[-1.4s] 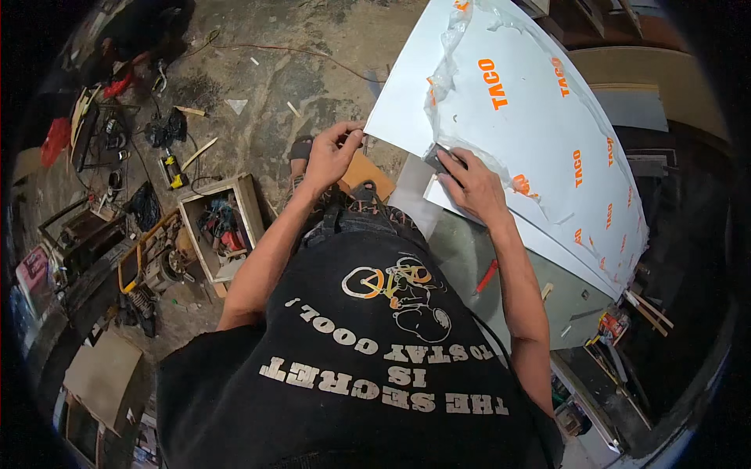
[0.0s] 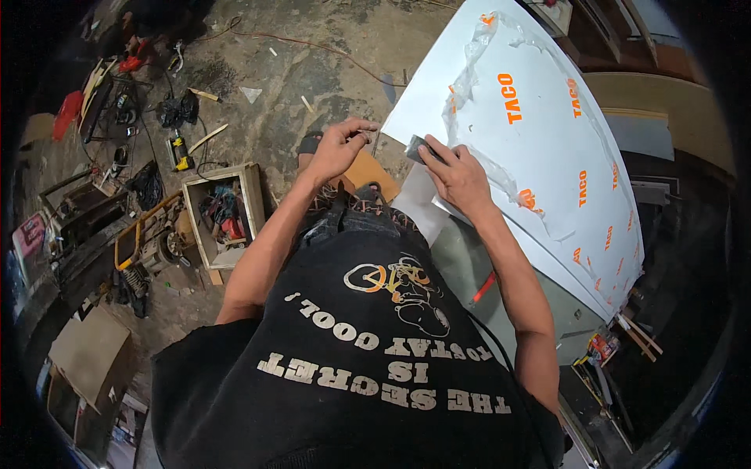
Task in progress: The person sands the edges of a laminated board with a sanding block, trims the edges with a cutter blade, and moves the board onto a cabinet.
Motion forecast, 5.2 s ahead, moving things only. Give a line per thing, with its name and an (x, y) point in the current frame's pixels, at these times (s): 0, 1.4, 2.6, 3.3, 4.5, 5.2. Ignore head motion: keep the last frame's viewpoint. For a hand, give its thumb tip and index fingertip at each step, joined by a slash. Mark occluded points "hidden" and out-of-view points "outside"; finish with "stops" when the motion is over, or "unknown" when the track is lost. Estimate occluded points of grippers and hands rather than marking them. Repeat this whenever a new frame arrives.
dark gray sanding block: (420, 150) (401, 135) (407, 144) (398, 133) (396, 146) (390, 146)
thin metal cutter blade: (367, 131) (349, 138) (352, 140) (366, 132) (369, 139) hidden
left hand: (363, 139)/(376, 129) (345, 145)/(357, 134) (350, 141)/(361, 131) (366, 141)/(372, 130) (362, 133)/(370, 132) (372, 155)/(368, 165)
right hand: (433, 171)/(422, 151) (414, 160)/(405, 138) (416, 165)/(408, 144) (411, 160)/(404, 137) (389, 170)/(398, 148) (372, 164)/(389, 149)

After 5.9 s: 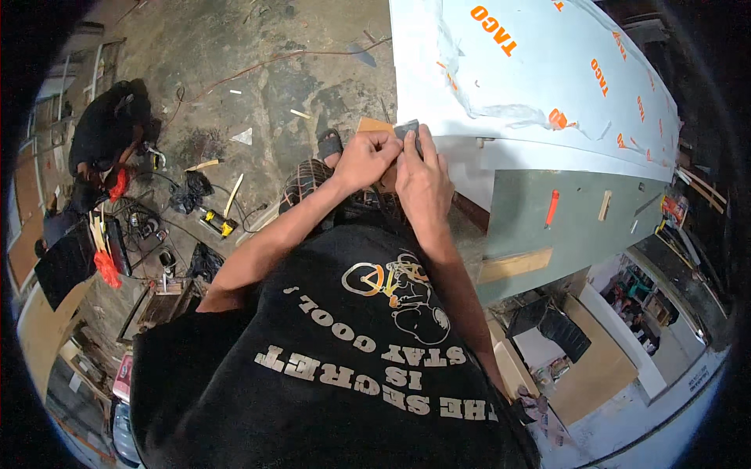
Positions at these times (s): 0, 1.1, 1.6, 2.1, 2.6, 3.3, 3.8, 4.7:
dark gray sanding block: (407, 131) (409, 137) (407, 125) (408, 126) (404, 130) (403, 99) stops
left hand: (397, 141)/(391, 154) (400, 148)/(393, 160) (398, 141)/(396, 153) (398, 137)/(391, 152) (395, 141)/(390, 150) (394, 104)/(386, 115) (396, 103)/(384, 115) (378, 88)/(394, 105)
right hand: (404, 159)/(411, 135) (408, 167)/(414, 143) (405, 160)/(412, 138) (408, 155)/(412, 130) (405, 152)/(409, 127) (404, 128)/(409, 104) (405, 122)/(410, 100) (394, 116)/(407, 94)

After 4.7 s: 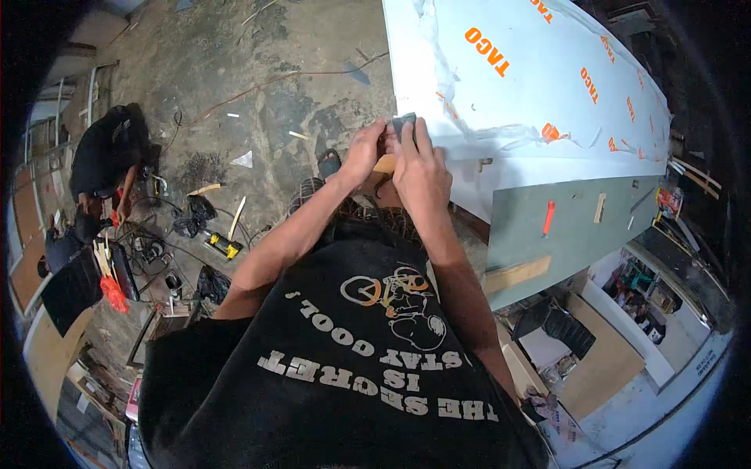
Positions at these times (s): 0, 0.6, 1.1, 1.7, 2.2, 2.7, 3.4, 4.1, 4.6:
dark gray sanding block: (404, 124) (405, 111) (404, 104) (398, 59) outside (476, 209) (446, 172) (421, 152) (422, 149)
left hand: (380, 118)/(396, 133) (379, 118)/(394, 133) (384, 122)/(400, 133) (388, 121)/(405, 135) (390, 125)/(409, 139) (403, 52)/(393, 64) (404, 157)/(393, 155) (391, 157)/(401, 152) (387, 159)/(398, 150)
right hand: (398, 147)/(409, 124) (402, 135)/(411, 109) (401, 129)/(409, 105) (396, 81)/(405, 62) outside (486, 212)/(472, 195) (451, 193)/(455, 171) (451, 169)/(427, 155) (452, 165)/(429, 153)

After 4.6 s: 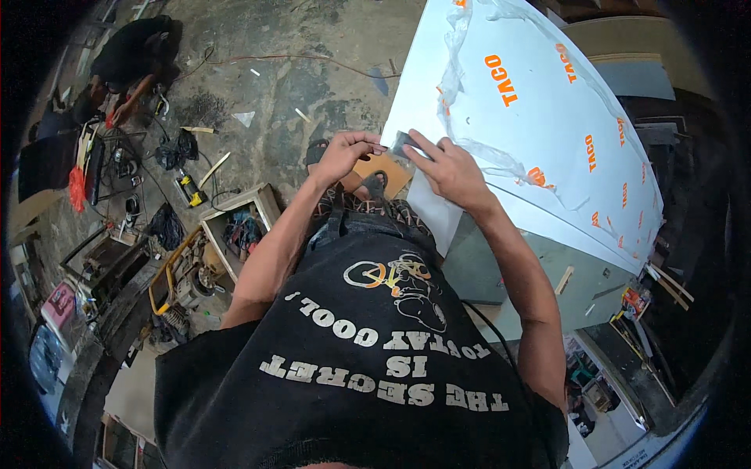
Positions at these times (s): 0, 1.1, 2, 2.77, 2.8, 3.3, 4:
dark gray sanding block: (404, 144) (394, 150) (395, 146) (412, 91) (409, 79) (435, 6) (436, 3)
left hand: (369, 147)/(382, 144) (365, 148)/(380, 145) (365, 149)/(383, 149) (371, 142)/(379, 146) (369, 144)/(376, 148) (316, 112)/(329, 110) (284, 19)/(293, 22)
right hand: (427, 170)/(409, 149) (394, 179)/(395, 153) (386, 173)/(394, 149) (398, 110)/(411, 90) (399, 99)/(412, 81) (426, 14)/(437, 10) (426, 17)/(438, 6)

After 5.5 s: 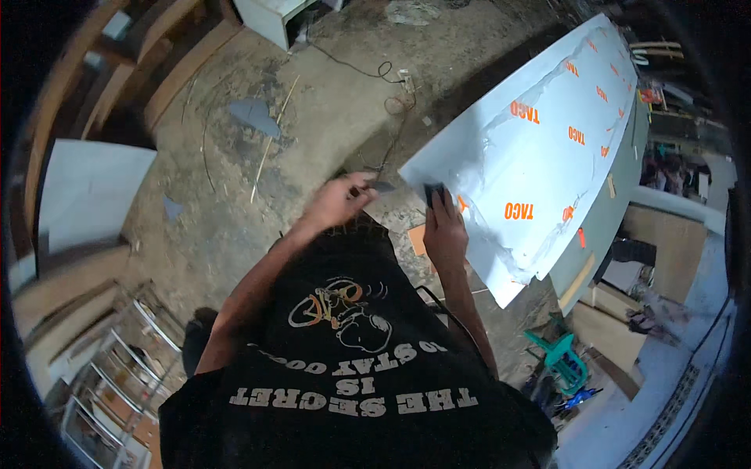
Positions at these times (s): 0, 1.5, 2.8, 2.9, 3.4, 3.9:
dark gray sanding block: (435, 195) (405, 182) (397, 179) (414, 171) (438, 141) (443, 152)
left hand: (370, 187)/(373, 176) (384, 163)/(391, 173) (330, 101)/(338, 107) (326, 97)/(334, 103) (271, 98)/(275, 103) (256, 106)/(254, 113)
right hand: (428, 213)/(434, 194) (384, 200)/(404, 186) (385, 185)/(404, 174) (396, 181)/(415, 170) (421, 150)/(438, 140) (428, 162)/(443, 151)

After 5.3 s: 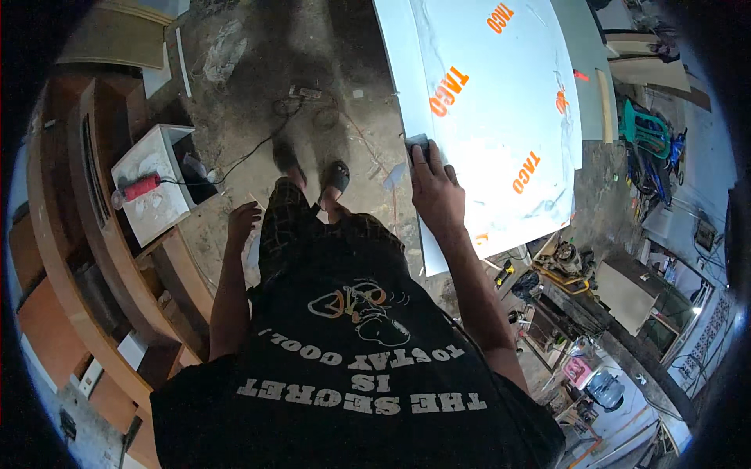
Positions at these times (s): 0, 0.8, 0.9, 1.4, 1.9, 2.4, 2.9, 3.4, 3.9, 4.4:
dark gray sanding block: (418, 147) (408, 119) (406, 100) (404, 120) (401, 86) (398, 81) (400, 85) (391, 41) outside outside
left hand: (253, 207)/(256, 202) (398, 115)/(396, 121) (396, 107)/(397, 108) (394, 120)/(393, 128) (392, 84)/(388, 92) (384, 79)/(385, 88) (390, 79)/(387, 87) (380, 47)/(381, 54) outside outside
right hand: (418, 171)/(417, 145) (403, 149)/(409, 121) (403, 130)/(407, 101) (404, 148)/(404, 120) (399, 118)/(402, 84) (397, 107)/(396, 81) (397, 108)/(399, 85) (390, 64)/(388, 36) outside outside

